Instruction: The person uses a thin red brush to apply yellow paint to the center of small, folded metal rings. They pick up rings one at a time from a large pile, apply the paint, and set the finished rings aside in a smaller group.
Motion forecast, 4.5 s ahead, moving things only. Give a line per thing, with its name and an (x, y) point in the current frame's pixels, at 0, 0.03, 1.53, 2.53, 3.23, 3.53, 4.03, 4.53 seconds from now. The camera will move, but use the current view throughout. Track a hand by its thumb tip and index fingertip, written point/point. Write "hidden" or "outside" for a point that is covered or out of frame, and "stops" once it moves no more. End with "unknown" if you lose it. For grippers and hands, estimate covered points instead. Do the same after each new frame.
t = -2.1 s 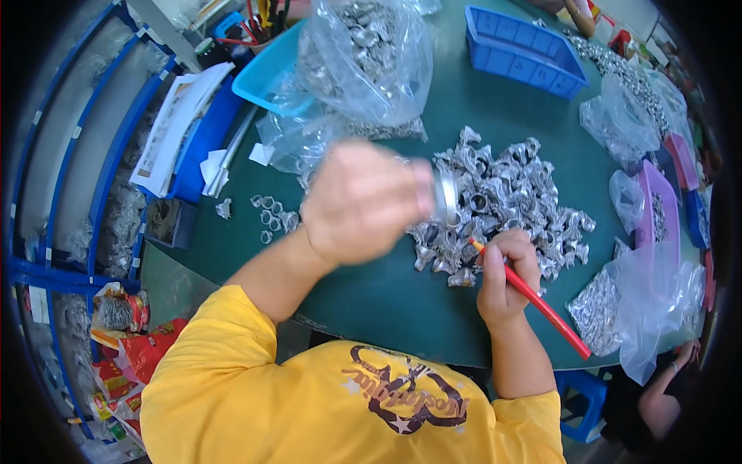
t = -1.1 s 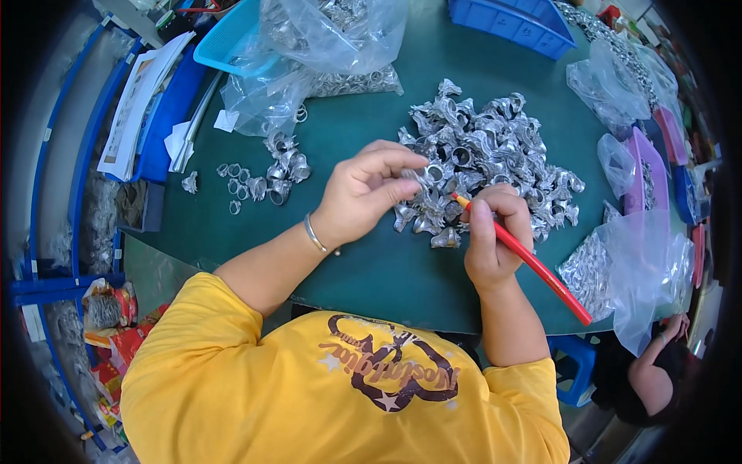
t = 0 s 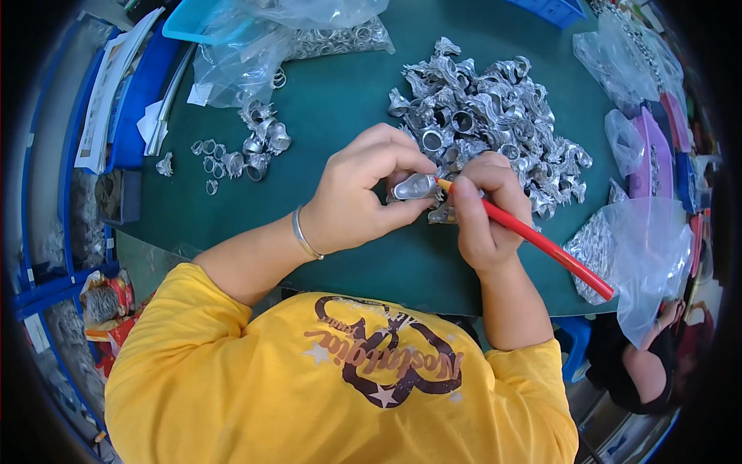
clear plastic bag of metal rings: (319, 10) (319, 10) (319, 10) (319, 10) (319, 10) (319, 10) outside outside
silver metal ring: (414, 187) (414, 185) (410, 142) (428, 177) (420, 159) (417, 158) hidden hidden
left hand: (420, 193)/(427, 164) (421, 191)/(428, 163) (392, 110)/(425, 117) (421, 174)/(423, 160) (398, 141)/(406, 136) (401, 143)/(415, 137) outside outside
right hand: (455, 183)/(463, 187) (456, 183)/(464, 188) (470, 179)/(478, 186) (464, 182)/(472, 190) (474, 179)/(481, 184) (476, 180)/(483, 184) (478, 175)/(484, 182) (479, 180)/(488, 189)

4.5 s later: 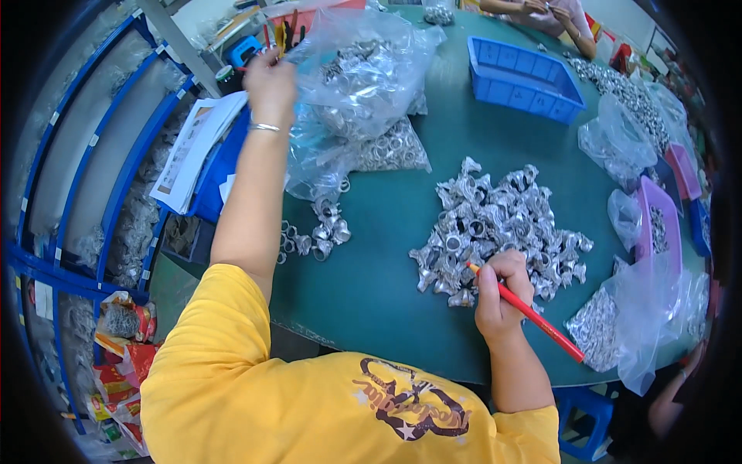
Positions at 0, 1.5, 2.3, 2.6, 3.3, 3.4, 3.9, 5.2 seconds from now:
red pencil: (525, 310) (528, 308) (512, 317) (526, 309) (527, 310) (524, 310) (524, 306) (513, 312)
clear plastic bag of metal rings: (362, 72) (358, 123) stops
silver metal ring: hidden (435, 248) (441, 262) (441, 260) (405, 148) hidden hidden hidden
silver metal ring: hidden (423, 218) (423, 218) (423, 218) (423, 218) (423, 218) (419, 219) (433, 268)
left hand: (300, 59)/(282, 48) (435, 255)/(454, 233) (445, 276)/(447, 251) (444, 275)/(448, 247) (414, 170)/(416, 168) (379, 95)/(375, 78) (417, 221)/(420, 212) (448, 285)/(444, 262)
right hand: (483, 269)/(488, 275) (488, 264)/(491, 268) (466, 275)/(470, 275) (485, 269)/(490, 268) (485, 270)/(491, 272) (484, 267)/(489, 271) (480, 263)/(485, 268) (462, 271)/(465, 276)

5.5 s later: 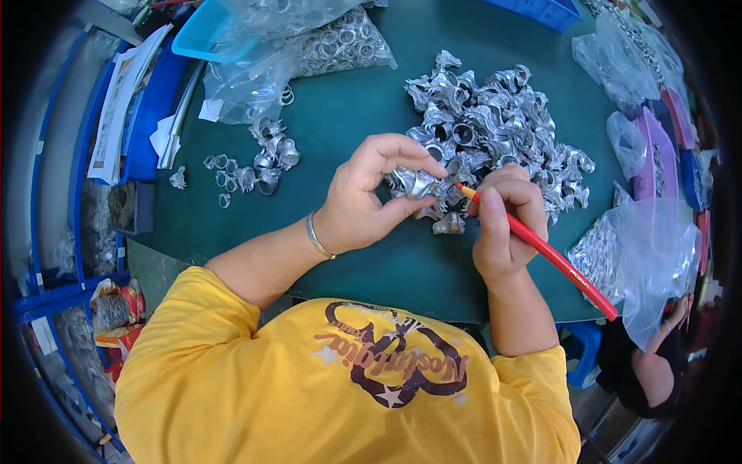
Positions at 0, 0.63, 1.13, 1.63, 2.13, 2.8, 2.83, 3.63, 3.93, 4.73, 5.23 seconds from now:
silver metal ring: hidden hidden (417, 106) (421, 161) (431, 179) (434, 184) (435, 184) (437, 185) (438, 172) hidden hidden
silver metal ring: hidden hidden hidden hidden hidden hidden hidden hidden hidden (415, 108) (431, 157)
left hand: (428, 202)/(423, 156) outside (418, 120)/(404, 113) (423, 182)/(426, 142) (429, 203)/(437, 163) (428, 200)/(433, 165) (428, 200)/(431, 166) (430, 199)/(432, 171) (426, 188)/(416, 158) (408, 106)/(401, 94) (410, 150)/(423, 136)
right hand: (478, 192)/(487, 195) (470, 184)/(478, 193) (469, 188)/(476, 194) (476, 193)/(485, 194) (469, 197)/(478, 196) (464, 199)/(475, 200) (466, 199)/(477, 200) (475, 194)/(484, 198) (487, 192)/(494, 196) (481, 184)/(490, 193) (473, 190)/(480, 194)

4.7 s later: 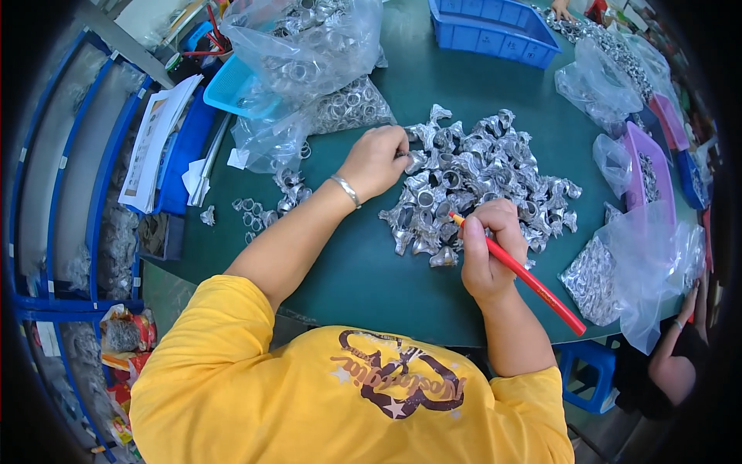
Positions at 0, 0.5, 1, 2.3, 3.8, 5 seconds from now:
silver metal ring: (414, 160) (425, 202) (429, 214) (436, 216) hidden hidden
silver metal ring: hidden (400, 163) (400, 163) (400, 163) (419, 221) (426, 218)
left hand: (408, 158)/(402, 149) (407, 197)/(419, 184) (424, 231)/(428, 202) (424, 235)/(428, 202) (420, 239)/(416, 190) (426, 237)/(434, 203)

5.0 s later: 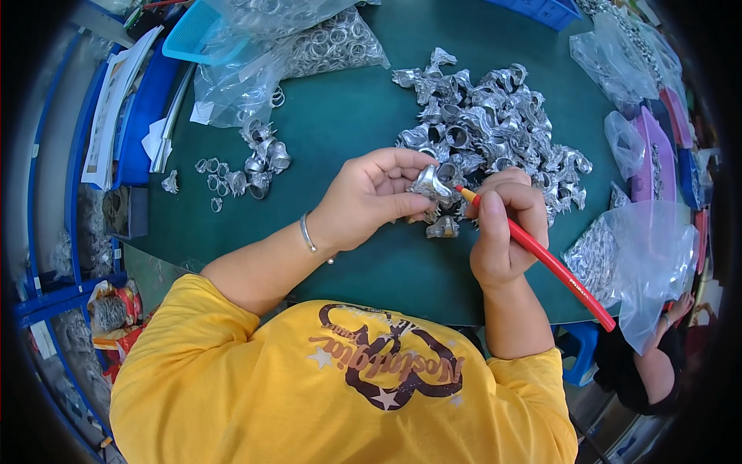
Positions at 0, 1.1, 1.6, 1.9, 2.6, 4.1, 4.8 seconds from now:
silver metal ring: hidden (411, 137) (423, 156) (422, 181) (420, 195) hidden hidden
silver metal ring: hidden (431, 155) (431, 155) (431, 155) (431, 155) (436, 148) (421, 182)
left hand: (426, 205)/(435, 163) (408, 131)/(407, 118) (412, 171)/(411, 156) (425, 197)/(431, 164) (428, 213)/(433, 180) (431, 156)/(433, 137) (422, 209)/(426, 158)
right hand: (480, 195)/(488, 197) (481, 193)/(489, 200) (479, 195)/(489, 200) (477, 199)/(484, 201) (461, 198)/(470, 200) (480, 192)/(488, 200) (479, 195)/(487, 200)

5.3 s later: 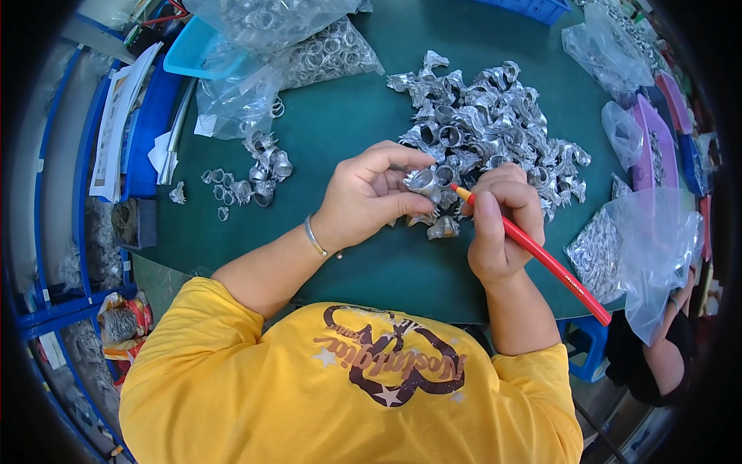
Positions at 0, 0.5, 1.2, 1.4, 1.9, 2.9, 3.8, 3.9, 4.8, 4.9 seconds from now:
red pencil: (532, 247) (531, 248) (517, 260) (526, 256) (541, 246) (538, 240) (528, 253) (528, 252) (536, 242) (538, 240)
silver metal ring: hidden hidden hidden hidden hidden (410, 135) (424, 188) (424, 190) (422, 183) (427, 174)
left hand: (426, 206)/(429, 164) (423, 198)/(427, 165) (420, 208)/(428, 186) (424, 206)/(424, 177) (407, 168)/(410, 169) (406, 143)/(399, 133) (423, 205)/(429, 173) (423, 209)/(428, 178) (423, 204)/(426, 170) (414, 181)/(416, 157)
right hand: (474, 195)/(482, 196) (470, 196)/(477, 198) (448, 204)/(457, 206) (457, 204)/(466, 203) (484, 193)/(493, 194) (477, 183)/(484, 192) (463, 203)/(473, 202) (463, 202)/(471, 201) (469, 192)/(477, 196) (474, 190)/(483, 194)

